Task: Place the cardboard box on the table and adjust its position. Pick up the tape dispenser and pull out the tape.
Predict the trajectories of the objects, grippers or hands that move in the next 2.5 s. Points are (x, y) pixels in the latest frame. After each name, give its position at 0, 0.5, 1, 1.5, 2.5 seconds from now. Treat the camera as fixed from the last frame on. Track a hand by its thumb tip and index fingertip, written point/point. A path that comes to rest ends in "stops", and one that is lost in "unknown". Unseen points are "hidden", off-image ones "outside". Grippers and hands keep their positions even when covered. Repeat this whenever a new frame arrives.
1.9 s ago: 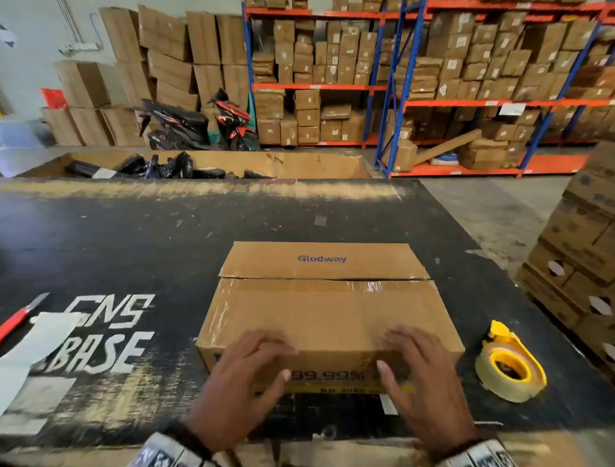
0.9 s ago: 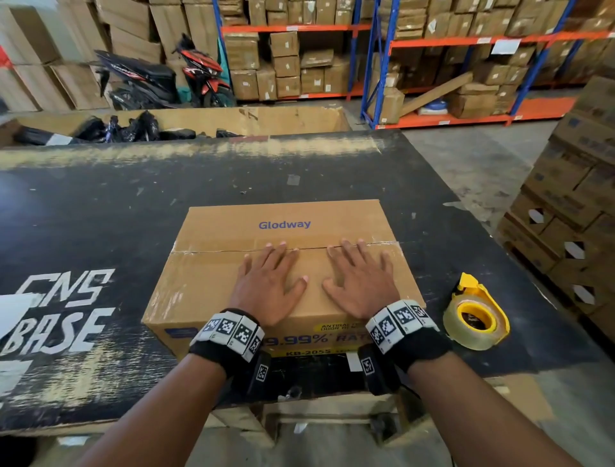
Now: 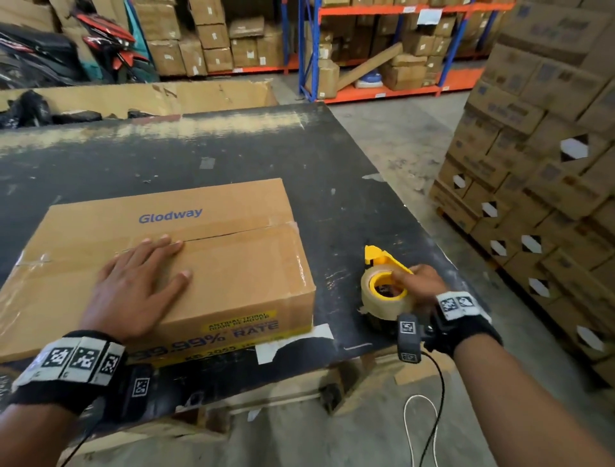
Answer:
brown Glodway cardboard box: (163, 270) (156, 274) (148, 271) (112, 271) (112, 271)
yellow tape dispenser with clear tape roll: (386, 285) (195, 188) (86, 208) outside outside
left hand: (186, 272)/(179, 244) (184, 271)/(179, 242) (50, 296)/(54, 255) outside outside
right hand: (389, 276)/(397, 288) (203, 197)/(220, 177) (112, 221)/(126, 194) (17, 238)/(25, 205) outside

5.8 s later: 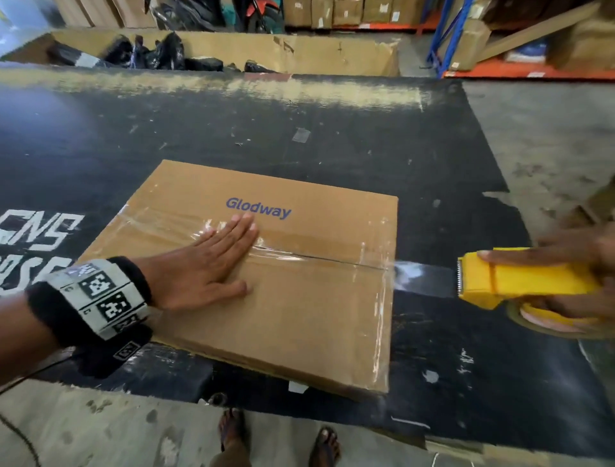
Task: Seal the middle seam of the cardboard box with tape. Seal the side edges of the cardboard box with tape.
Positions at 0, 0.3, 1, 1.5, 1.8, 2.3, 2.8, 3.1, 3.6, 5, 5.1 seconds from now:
brown Glodway cardboard box: (255, 270) (245, 269) (241, 261) stops
yellow tape dispenser with clear tape roll: hidden (497, 313) (497, 318) (530, 304) (471, 281) (365, 255) (351, 258) (351, 259) outside outside outside
left hand: (253, 286)/(257, 226) (256, 288)/(262, 227) (407, 307)/(404, 301) (478, 226)/(495, 214) (450, 193)/(481, 171) (389, 167)/(409, 157) (382, 195)/(400, 184) (379, 219)/(404, 202) (377, 223)/(403, 199) (431, 384)/(454, 351) (432, 426)/(452, 405)

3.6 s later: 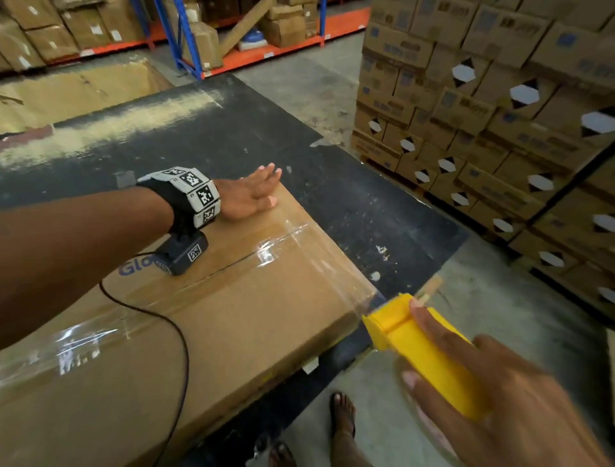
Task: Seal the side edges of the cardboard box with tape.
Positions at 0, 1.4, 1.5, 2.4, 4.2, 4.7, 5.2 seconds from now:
brown Glodway cardboard box: (183, 313) (183, 313) (183, 313) (183, 313) (183, 313) (183, 313) (185, 299)
yellow tape dispenser with clear tape roll: (428, 364) (488, 383) (492, 382) outside hidden outside outside
left hand: (275, 200)/(278, 172) (397, 257)/(390, 233) (419, 272)/(414, 257) outside outside/(9, 291) outside outside/(59, 429)
right hand: (401, 368)/(408, 285) (474, 408)/(507, 333) (478, 408)/(512, 333) outside unknown

